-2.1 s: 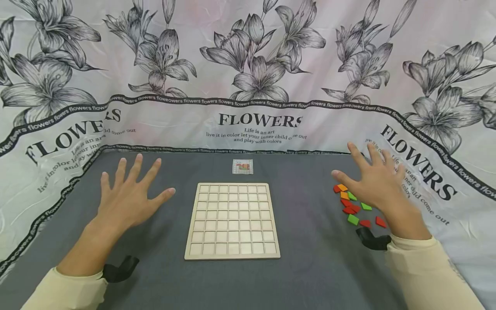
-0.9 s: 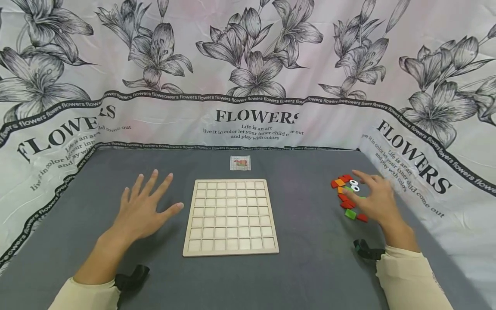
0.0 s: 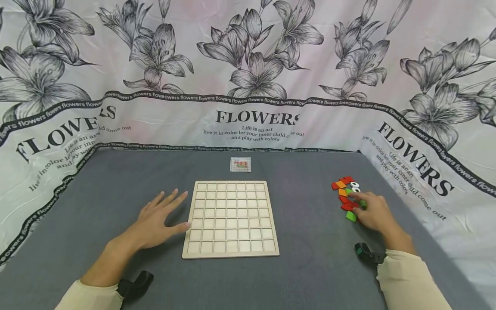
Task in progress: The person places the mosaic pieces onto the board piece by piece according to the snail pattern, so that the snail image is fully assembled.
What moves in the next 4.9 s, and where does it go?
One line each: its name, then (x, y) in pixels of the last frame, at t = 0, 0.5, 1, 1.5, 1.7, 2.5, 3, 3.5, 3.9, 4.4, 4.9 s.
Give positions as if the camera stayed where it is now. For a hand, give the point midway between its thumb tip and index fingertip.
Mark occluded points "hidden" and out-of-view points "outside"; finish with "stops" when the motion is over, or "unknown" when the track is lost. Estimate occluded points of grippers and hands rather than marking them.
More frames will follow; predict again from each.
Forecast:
red quarter-circle tile: (354, 205) (354, 204) (353, 202) (353, 196) (353, 191) (316, 178) (287, 178) (264, 182) (259, 187) (253, 198) (252, 200)
left hand: (193, 207) (199, 216) (201, 221) (201, 223) stops
right hand: (353, 201) (352, 203) (355, 200) (353, 195) (351, 191) (315, 180) (285, 180) (263, 183) (257, 189) (252, 200) (252, 202)

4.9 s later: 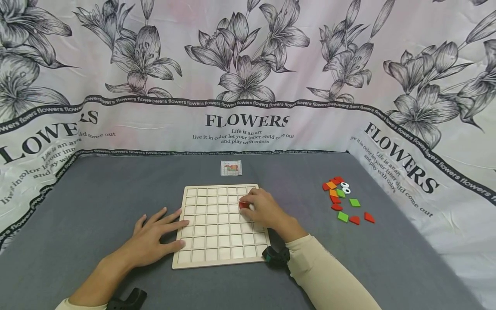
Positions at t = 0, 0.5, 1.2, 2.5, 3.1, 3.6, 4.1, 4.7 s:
red quarter-circle tile: (336, 208) (336, 208) (336, 208) (336, 208) (336, 206) (337, 206) (327, 196) (299, 193)
right hand: (244, 207) (246, 202) (276, 182) (336, 193) (335, 205) (336, 205) (327, 197) (300, 195)

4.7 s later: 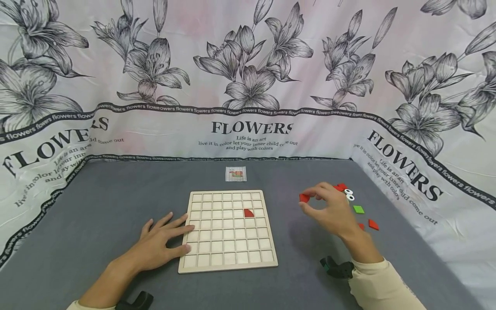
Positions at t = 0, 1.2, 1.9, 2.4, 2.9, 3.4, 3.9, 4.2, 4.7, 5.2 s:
red quarter-circle tile: (304, 198) (250, 212) (250, 220) stops
right hand: (304, 200) (253, 213) (251, 222) (251, 220) (255, 212) (284, 190) (315, 180) (326, 181) (334, 190) (336, 196)

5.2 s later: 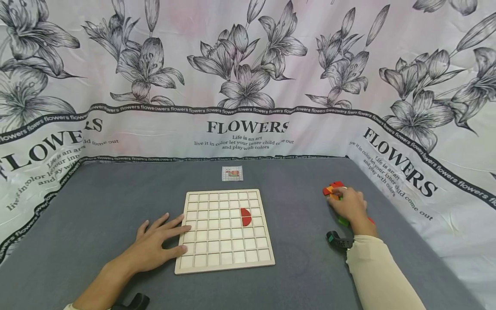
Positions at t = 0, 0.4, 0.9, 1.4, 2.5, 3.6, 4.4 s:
orange square tile: (334, 197) (331, 197) (326, 194) (324, 197) (319, 189) (255, 179) (237, 195)
right hand: (332, 194) (332, 194) (329, 191) (327, 197) (322, 189) (259, 181) (239, 195)

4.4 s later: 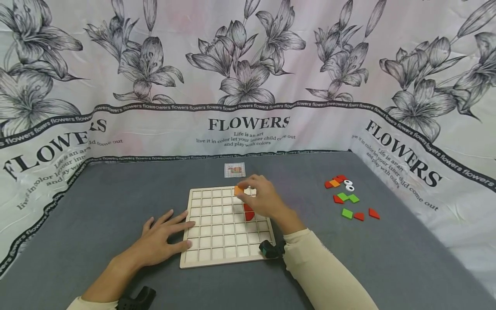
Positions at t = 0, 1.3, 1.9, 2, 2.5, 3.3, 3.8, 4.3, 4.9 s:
orange square tile: (239, 190) (237, 206) stops
orange square tile: (334, 183) (334, 183) (334, 183) (334, 183) hidden hidden (333, 182) (333, 183) (324, 174)
right hand: (241, 191) (240, 205) (250, 185) (257, 178) (303, 162) (333, 173) (335, 180) (336, 181) (331, 172)

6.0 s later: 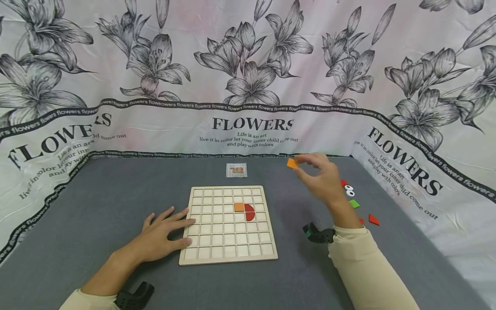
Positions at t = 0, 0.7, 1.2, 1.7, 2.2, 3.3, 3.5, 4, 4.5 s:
orange square tile: (292, 163) (255, 185) (241, 203) (240, 212) (240, 216) stops
right hand: (297, 164) (260, 186) (246, 202) (245, 211) (245, 214) (247, 209) (252, 201) (295, 179) (326, 180)

